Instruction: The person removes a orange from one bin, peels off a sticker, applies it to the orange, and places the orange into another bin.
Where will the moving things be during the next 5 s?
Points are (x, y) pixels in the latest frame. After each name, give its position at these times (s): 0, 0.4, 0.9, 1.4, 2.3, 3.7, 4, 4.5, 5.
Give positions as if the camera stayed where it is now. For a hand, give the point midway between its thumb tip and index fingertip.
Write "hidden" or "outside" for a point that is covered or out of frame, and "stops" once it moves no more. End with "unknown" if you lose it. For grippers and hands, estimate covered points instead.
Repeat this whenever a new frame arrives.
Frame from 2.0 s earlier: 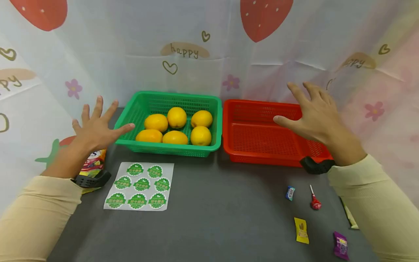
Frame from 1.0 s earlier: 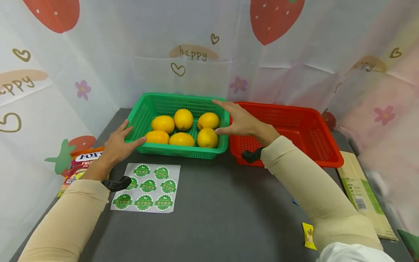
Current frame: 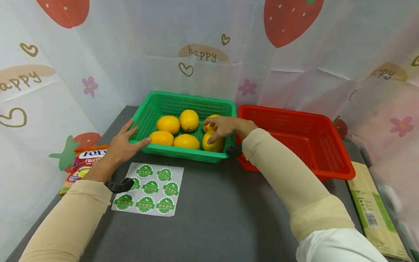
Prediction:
orange: (212, 143) (212, 143) (210, 143) (209, 138) (237, 170) (236, 193) stops
round green and white sticker: (164, 175) (164, 175) (164, 175) (164, 175) (164, 175) (164, 175) (164, 175) (183, 173) (223, 189)
right hand: (203, 133) (202, 134) (201, 142) (203, 135) (232, 164) (233, 188) stops

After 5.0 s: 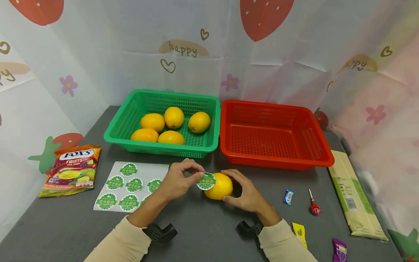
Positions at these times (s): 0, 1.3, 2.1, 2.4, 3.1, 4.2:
round green and white sticker: (206, 181) (220, 183) stops
left hand: (202, 171) (217, 174) (218, 178) stops
right hand: (219, 181) (220, 177) (220, 174) (220, 173) (221, 171) (308, 150)

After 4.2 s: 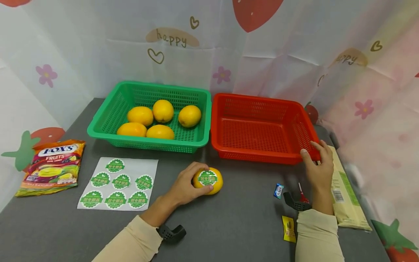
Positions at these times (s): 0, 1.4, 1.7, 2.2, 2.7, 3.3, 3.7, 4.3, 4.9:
orange: (208, 181) (255, 125) (272, 130) (284, 147) (287, 149) stops
round green and white sticker: (208, 178) (251, 120) (272, 126) (284, 144) (289, 148) stops
left hand: (209, 175) (251, 122) (267, 127) (276, 144) (279, 145) (277, 125) (231, 113) (131, 120) (106, 124)

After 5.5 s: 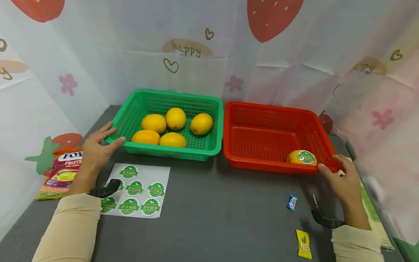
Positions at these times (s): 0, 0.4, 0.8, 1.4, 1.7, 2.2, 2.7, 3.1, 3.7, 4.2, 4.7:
orange: (202, 124) (202, 124) (202, 124) (202, 124) (202, 124) (202, 124) (192, 129) (190, 125) (210, 143) (229, 184) (228, 188)
left hand: (124, 133) (125, 133) (124, 133) (124, 134) (123, 134) (123, 135) (124, 134) (124, 134) (125, 134) (117, 131) (128, 159)
right hand: (318, 156) (316, 123) (264, 98) (202, 96) (194, 103) (191, 113) (189, 126) (187, 123) (207, 141) (225, 179) (224, 183)

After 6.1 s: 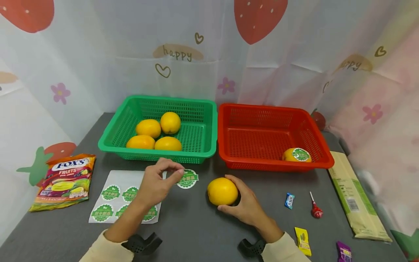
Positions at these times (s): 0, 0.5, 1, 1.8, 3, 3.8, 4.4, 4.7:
orange: (223, 192) (221, 193) (218, 197) (219, 194) (222, 194) (234, 182) (268, 129) (273, 146)
round green and white sticker: (187, 178) (214, 180) (217, 180) (220, 188) (225, 189) (235, 179) (272, 123) (278, 140)
left hand: (183, 168) (209, 170) (212, 171) (217, 179) (221, 182) (237, 174) (268, 126) (271, 139)

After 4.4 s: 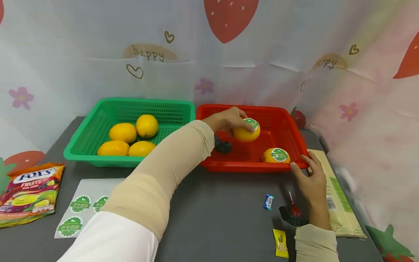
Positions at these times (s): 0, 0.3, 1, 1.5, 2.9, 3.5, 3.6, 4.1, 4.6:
orange: (247, 130) (253, 147) (253, 139) stops
round green and white sticker: (251, 124) (257, 141) (256, 130) (256, 130) (256, 130) (256, 130) (256, 130) (256, 130) hidden
left hand: (247, 127) (252, 139) (227, 119) (182, 113) (90, 132) (87, 143) stops
right hand: (289, 157) (288, 156) (288, 156) (288, 156) (287, 157) (293, 149) (293, 143) (248, 120) (198, 118)

